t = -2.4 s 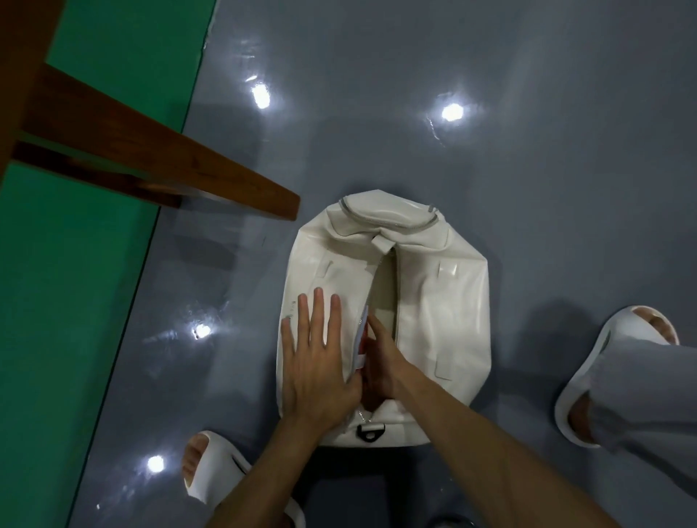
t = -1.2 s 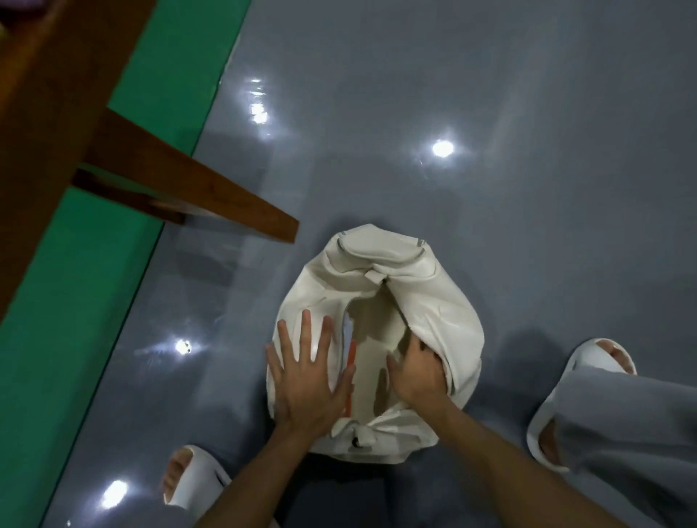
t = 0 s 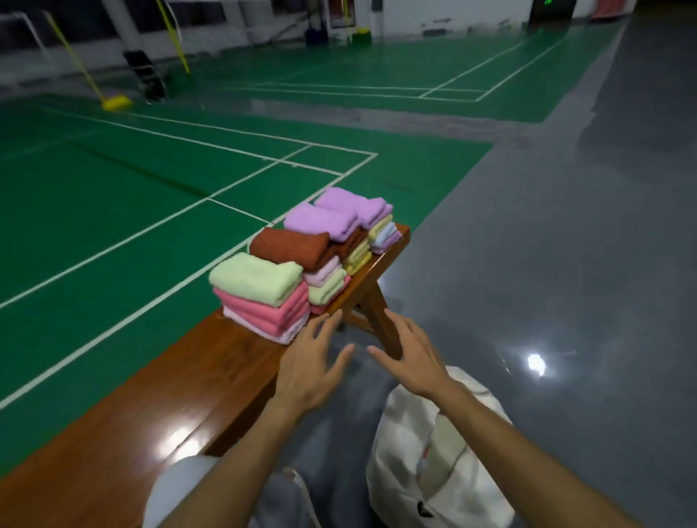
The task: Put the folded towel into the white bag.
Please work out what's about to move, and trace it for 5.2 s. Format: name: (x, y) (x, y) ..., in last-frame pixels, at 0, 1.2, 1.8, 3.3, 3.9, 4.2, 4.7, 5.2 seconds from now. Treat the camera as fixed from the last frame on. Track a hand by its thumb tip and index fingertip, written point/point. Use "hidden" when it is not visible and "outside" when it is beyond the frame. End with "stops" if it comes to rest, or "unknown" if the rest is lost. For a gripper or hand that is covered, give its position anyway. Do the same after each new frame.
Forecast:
white duffel bag: (436, 457) (436, 457) (436, 457) (446, 441) (447, 453) (442, 448) stops
green and pink towel stack: (261, 296) (275, 317) (461, 413) (450, 468) (467, 462) (448, 487) (446, 484) (444, 482)
left hand: (353, 343)/(340, 310) (269, 305)/(260, 302) (455, 401)/(456, 396) (469, 520)/(473, 508) (478, 456)/(461, 446) (462, 456)/(455, 439) unknown
right hand: (368, 344)/(386, 310) (301, 319)/(304, 325) (479, 388)/(455, 405) (438, 479)/(446, 482) (489, 470)/(495, 467) (471, 434)/(482, 413) (458, 393)/(463, 388) (462, 375)/(456, 380)

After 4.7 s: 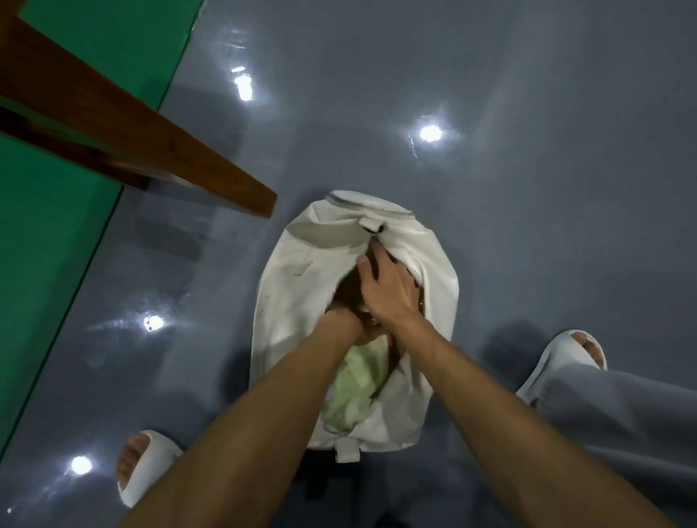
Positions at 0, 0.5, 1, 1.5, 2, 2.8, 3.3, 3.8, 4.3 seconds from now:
white duffel bag: (355, 321) (351, 325) (346, 338) (346, 338) (346, 338) (346, 338) (346, 338) (346, 338) (351, 330)
green and pink towel stack: (364, 391) (361, 390) (349, 411) stops
brown-topped towel stack with pink and green layers: outside outside outside outside outside outside (377, 299) (388, 315) (403, 311)
right hand: (364, 256)/(372, 239) (367, 236)/(359, 235) (356, 258)/(349, 285) unknown

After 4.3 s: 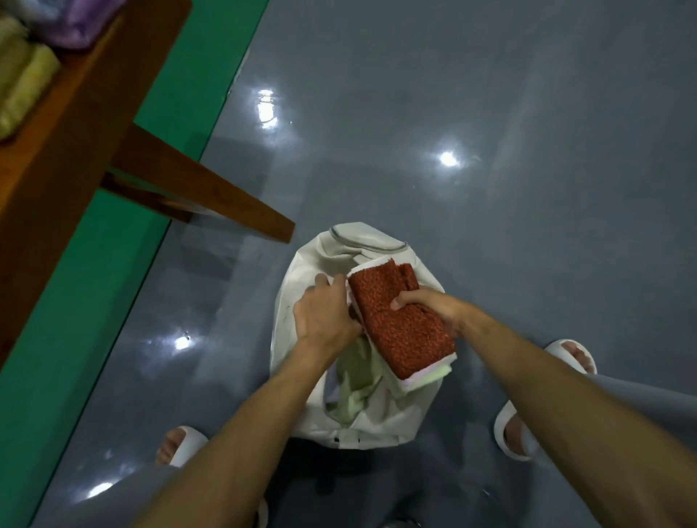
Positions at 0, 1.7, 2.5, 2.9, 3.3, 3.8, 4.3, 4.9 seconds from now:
brown-topped towel stack with pink and green layers: (403, 321) (345, 294) (355, 291) (357, 303) (363, 303) (368, 307) (373, 298) hidden
left hand: (354, 314)/(342, 291) (372, 359)/(344, 332) unknown
right hand: (390, 308)/(382, 302) (321, 254)/(353, 244) (349, 263)/(344, 268) (347, 257)/(339, 258) (350, 269)/(344, 268) (366, 326)/(374, 290) (370, 334)/(368, 275) (279, 370)/(276, 249)

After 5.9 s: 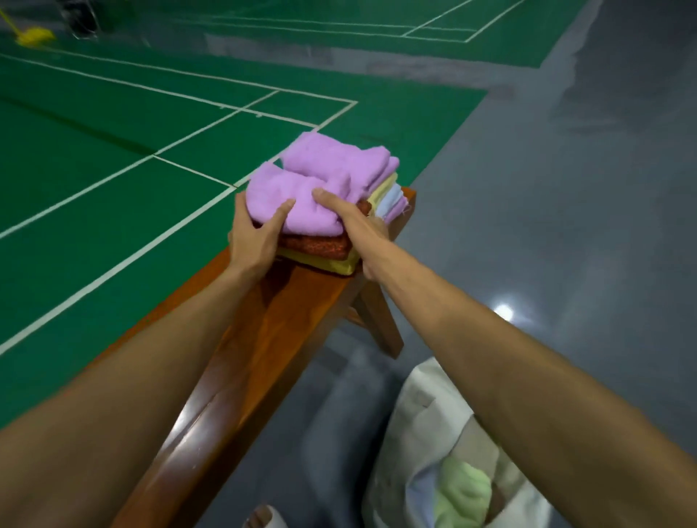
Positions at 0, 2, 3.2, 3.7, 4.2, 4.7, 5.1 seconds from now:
white duffel bag: (449, 463) (457, 465) (458, 462) (464, 459) stops
purple, brown and yellow towel stack: (307, 216) (479, 460) (473, 437) (479, 433) (484, 426) (481, 429) (472, 436)
left hand: (290, 203)/(268, 195) (501, 469)/(467, 448) (514, 525)/(480, 469) (498, 439)/(475, 400) (511, 450)/(490, 402) (497, 450)/(484, 414) (480, 510)/(468, 486)
right hand: (314, 188)/(346, 206) (494, 422)/(485, 428) (496, 407)/(478, 421) (490, 412)/(487, 414) (500, 397)/(489, 402) (488, 416)/(487, 419) (498, 417)/(502, 411)

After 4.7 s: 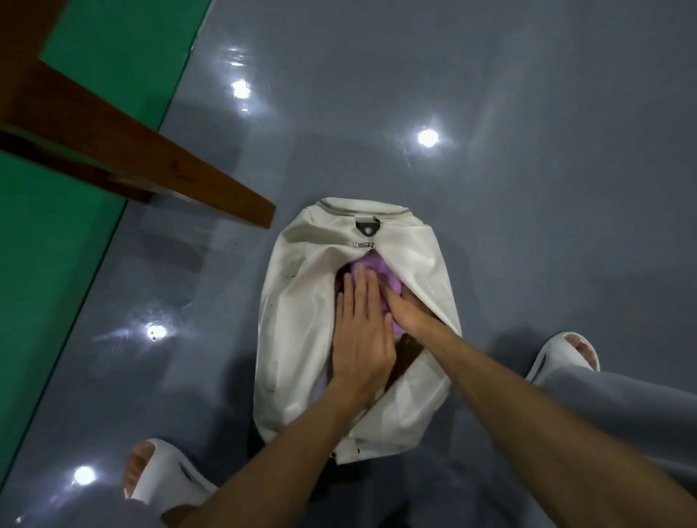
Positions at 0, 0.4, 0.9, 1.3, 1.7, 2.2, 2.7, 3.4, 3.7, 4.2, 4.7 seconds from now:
purple, brown and yellow towel stack: (376, 285) (365, 297) (365, 302) (370, 298) (366, 301) stops
purple, yellow and blue towel stack: hidden hidden hidden hidden hidden hidden outside outside outside outside (352, 330)
left hand: (387, 310)/(370, 274) (371, 381)/(359, 358) (378, 447)/(381, 440) (403, 387)/(377, 346) (394, 391)/(374, 355) (389, 369)/(389, 323) (376, 382)/(368, 311) unknown
right hand: (378, 272)/(379, 274) (386, 272)/(393, 261) (362, 388)/(376, 369) (392, 307)/(394, 299) (379, 303)/(390, 277) (407, 332)/(401, 345) (387, 368)/(398, 361) unknown

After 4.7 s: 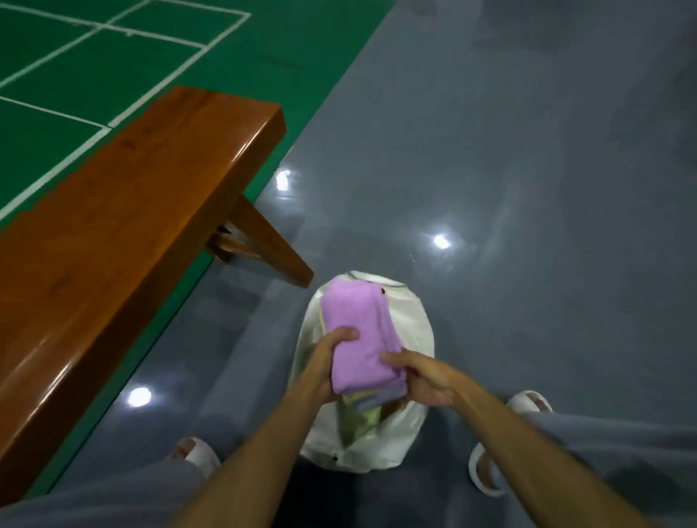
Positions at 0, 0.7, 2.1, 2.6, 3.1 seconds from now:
white duffel bag: (363, 376) (363, 376) hidden (359, 357) (365, 363)
purple, yellow and blue towel stack: (362, 343) (402, 373) (399, 374) (408, 403) (409, 409)
left hand: (364, 338)/(369, 346) (404, 368)/(405, 370) (388, 369)/(391, 375) (405, 389)/(402, 391) (421, 383)/(419, 389)
right hand: (372, 352)/(368, 350) (411, 350)/(420, 349) unknown

